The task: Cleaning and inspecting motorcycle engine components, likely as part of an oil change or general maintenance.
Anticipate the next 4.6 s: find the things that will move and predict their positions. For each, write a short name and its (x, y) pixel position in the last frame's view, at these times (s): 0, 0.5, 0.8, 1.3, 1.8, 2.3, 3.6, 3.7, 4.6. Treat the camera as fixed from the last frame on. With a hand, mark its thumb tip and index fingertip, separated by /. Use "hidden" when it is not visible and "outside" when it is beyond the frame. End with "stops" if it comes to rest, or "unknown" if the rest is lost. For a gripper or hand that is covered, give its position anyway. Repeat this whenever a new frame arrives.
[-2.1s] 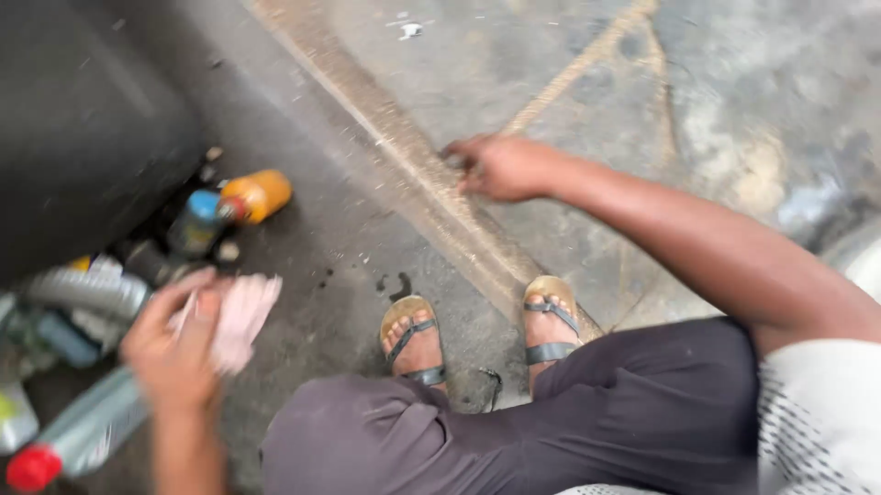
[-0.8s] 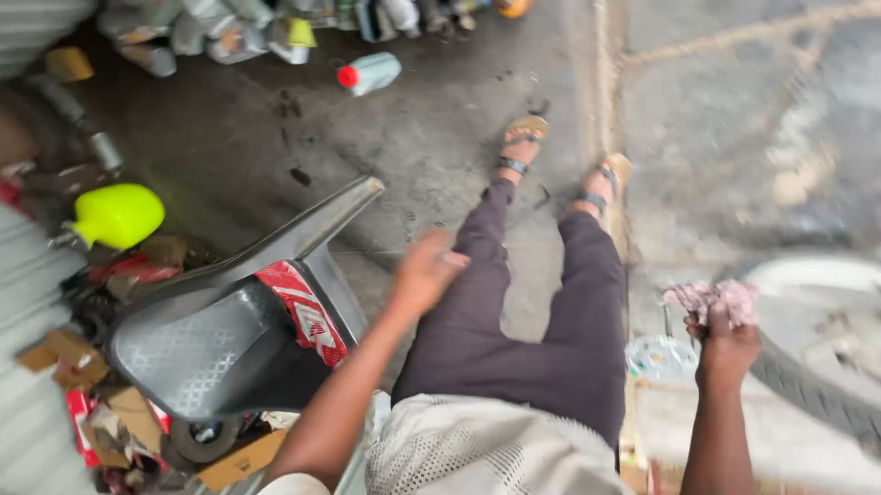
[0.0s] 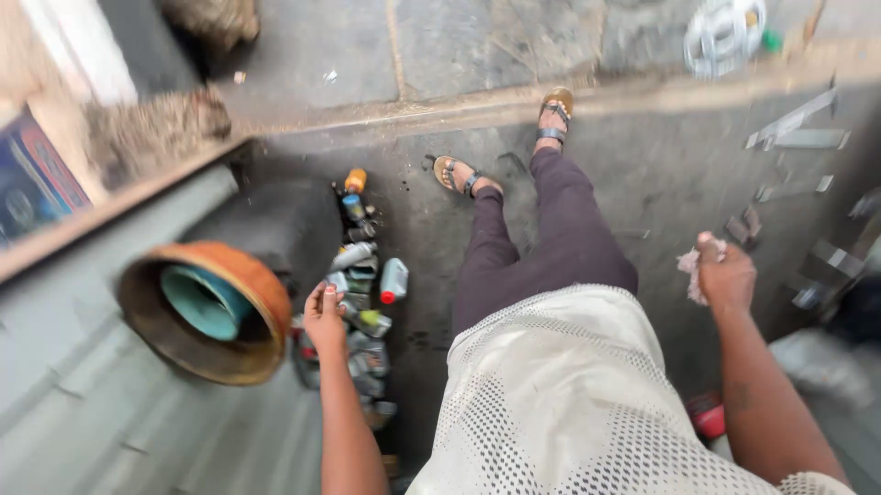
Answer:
pink cleaning rag: (697, 268) (691, 235) (720, 209) (745, 229) (786, 200) outside outside outside hidden
left hand: (334, 292)/(330, 286) (421, 306)/(410, 300) (444, 305)/(431, 302) (443, 248)/(425, 241) (628, 34)/(608, 11) outside outside outside (713, 27)/(681, 34)
right hand: (699, 231)/(707, 246) (695, 212)/(694, 210) (725, 192)/(724, 188) (761, 209)/(749, 213) (825, 167)/(796, 187) outside outside outside outside

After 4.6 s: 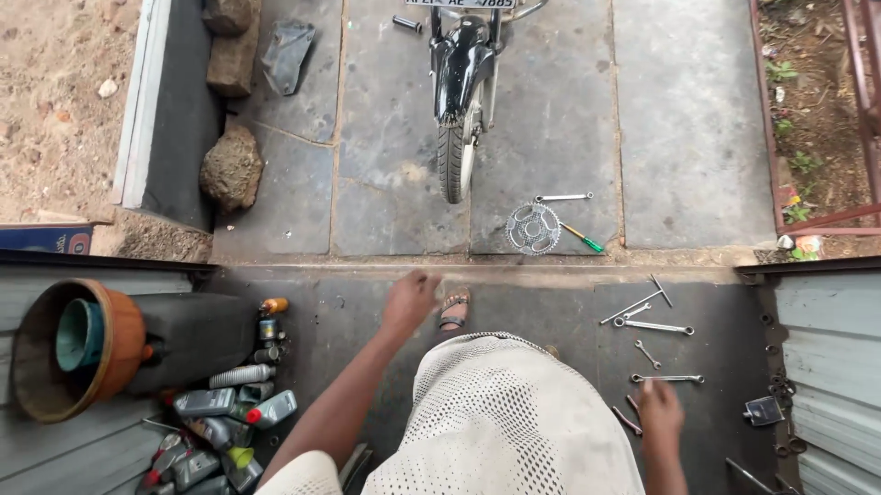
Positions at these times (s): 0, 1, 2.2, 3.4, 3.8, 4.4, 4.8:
pink cleaning rag: hidden hidden (528, 298) hidden (516, 321) (563, 273) (620, 214)
pink-handled pliers: (629, 414) (629, 414) (629, 414) (632, 419) (659, 366) (730, 302) (685, 286)
left hand: (439, 284)/(432, 277) (327, 447)/(334, 454) (541, 312)/(536, 287) unknown
right hand: (641, 379)/(648, 364) (570, 488)/(563, 493) (636, 491)/(635, 492) (619, 424)/(618, 429) (638, 389)/(641, 380) (722, 331)/(716, 321) (720, 324)/(707, 321)

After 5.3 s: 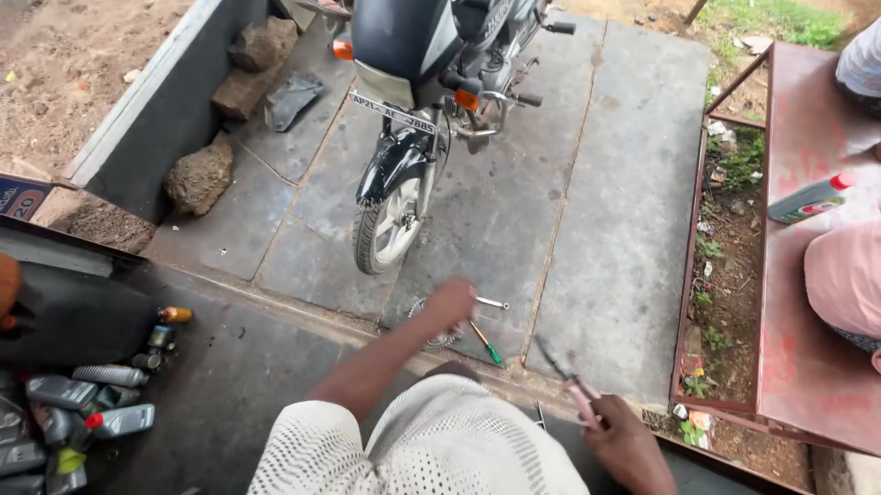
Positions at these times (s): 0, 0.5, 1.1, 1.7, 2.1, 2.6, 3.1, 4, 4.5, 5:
pink cleaning rag: (447, 330) (581, 219) (687, 126) (714, 197) (733, 246) (739, 275) (704, 379) (648, 477) outside (163, 421)
pink-handled pliers: (571, 385) (627, 319) (757, 131) (748, 75) (739, 172) (709, 227) (661, 370) (619, 463) outside (145, 380)
grey oil bottle with red cap: (808, 201) (808, 201) (808, 201) (810, 201) (792, 210) (734, 187) (668, 190) (486, 266) (407, 289) (408, 290)
left hand: (466, 313)/(465, 303) (596, 189)/(592, 189) (701, 98)/(695, 99) (708, 119)/(692, 125) (702, 221)/(701, 236) (710, 252)/(692, 273) (670, 364)/(651, 382) (609, 466)/(609, 467) outside (164, 388)/(153, 391)
right hand: (584, 430)/(588, 419) (657, 336)/(650, 324) (803, 141)/(785, 142) (825, 162)/(837, 147) (837, 175)/(836, 169) (773, 158)/(768, 163) (706, 178)/(721, 176) (484, 271)/(491, 254) (382, 285)/(399, 262) (358, 272)/(380, 280)

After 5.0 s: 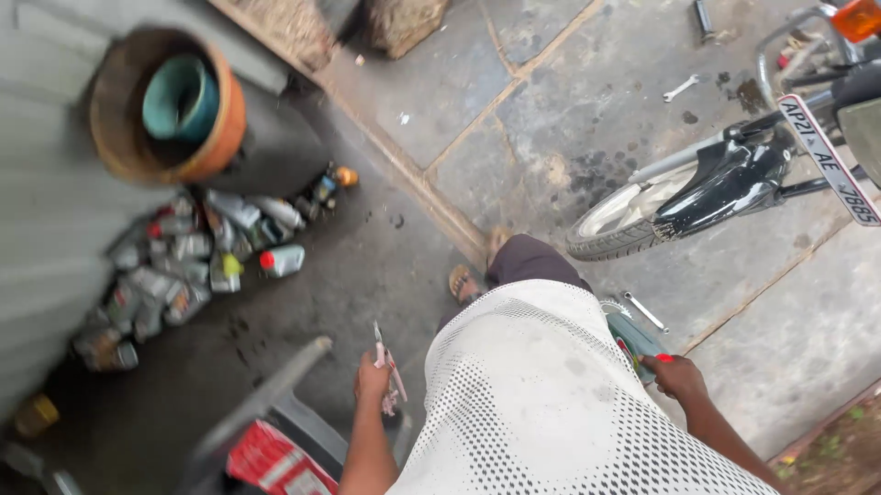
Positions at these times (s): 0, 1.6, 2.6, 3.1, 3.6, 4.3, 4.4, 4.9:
pink cleaning rag: (390, 399) outside hidden hidden outside outside outside outside
pink-handled pliers: (384, 359) outside outside outside outside outside outside outside
grey oil bottle with red cap: (636, 344) hidden outside outside outside (696, 8) stops
left hand: (391, 362)/(376, 352) outside outside outside outside outside outside outside

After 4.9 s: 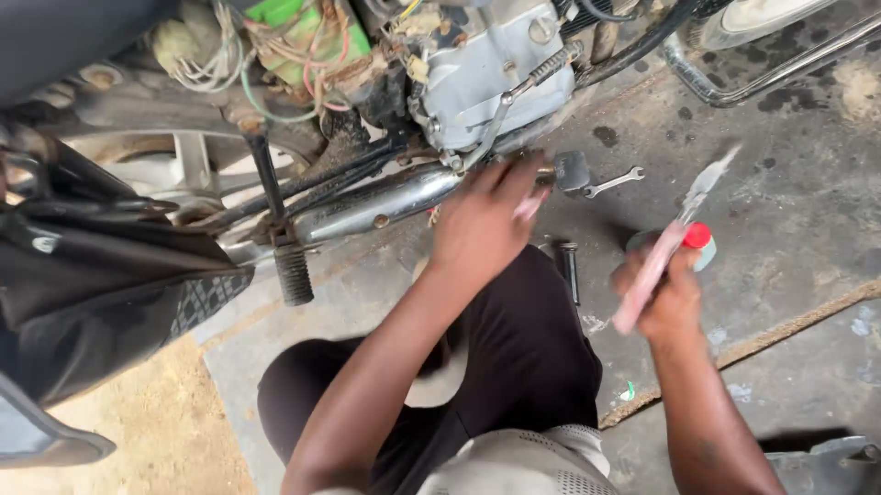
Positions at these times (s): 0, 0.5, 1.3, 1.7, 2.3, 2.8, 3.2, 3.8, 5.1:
pink cleaning rag: (435, 216) hidden hidden hidden hidden (464, 42) (462, 39) (460, 34) hidden
pink-handled pliers: (677, 231) (596, 299) (584, 83) (579, 61) (631, 65) (599, 176) (614, 184) (618, 175) (653, 70)
ribbed metal kick-start lever: (545, 70) hidden hidden hidden (446, 267) (451, 250) stops
left hand: (535, 194)/(531, 153) (536, 250)/(488, 238) (465, 253)/(431, 259) (456, 251)/(418, 260) (487, 213)/(465, 220) (553, 23)/(539, 7) (540, 21)/(530, 27) (541, 20)/(532, 22) (516, 171)/(505, 158)
right hand: (689, 249)/(659, 254) (582, 338)/(583, 288) (583, 142)/(597, 90) (594, 101)/(613, 79) (663, 106)/(647, 74) (573, 220)/(575, 199) (586, 223)/(588, 206) (593, 220)/(594, 202) (647, 108)/(651, 86)

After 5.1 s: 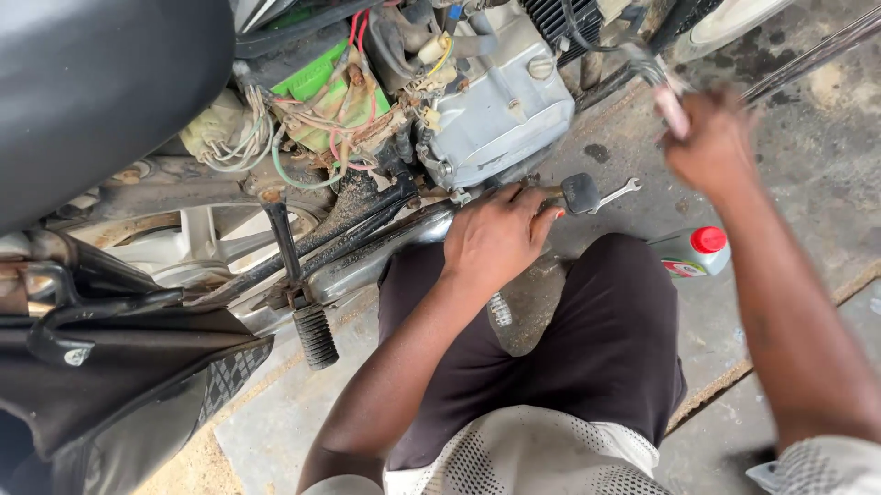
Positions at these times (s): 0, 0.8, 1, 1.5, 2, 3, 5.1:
pink cleaning rag: hidden (496, 245) (504, 237) hidden hidden (462, 90) (488, 196)
pink-handled pliers: (663, 94) (649, 144) (570, 150) (517, 156) (509, 138) (605, 223) hidden
left hand: (556, 210)/(540, 198) (479, 231)/(491, 220) (489, 198)/(501, 182) (527, 116)/(511, 112) (509, 129)/(495, 121) (544, 72)/(541, 71) (555, 228)/(540, 228)
right hand: (663, 129)/(664, 109) (614, 198)/(626, 195) (542, 206)/(533, 156) (518, 131)/(496, 125) (517, 137)/(472, 124) (625, 264)/(594, 256) unknown

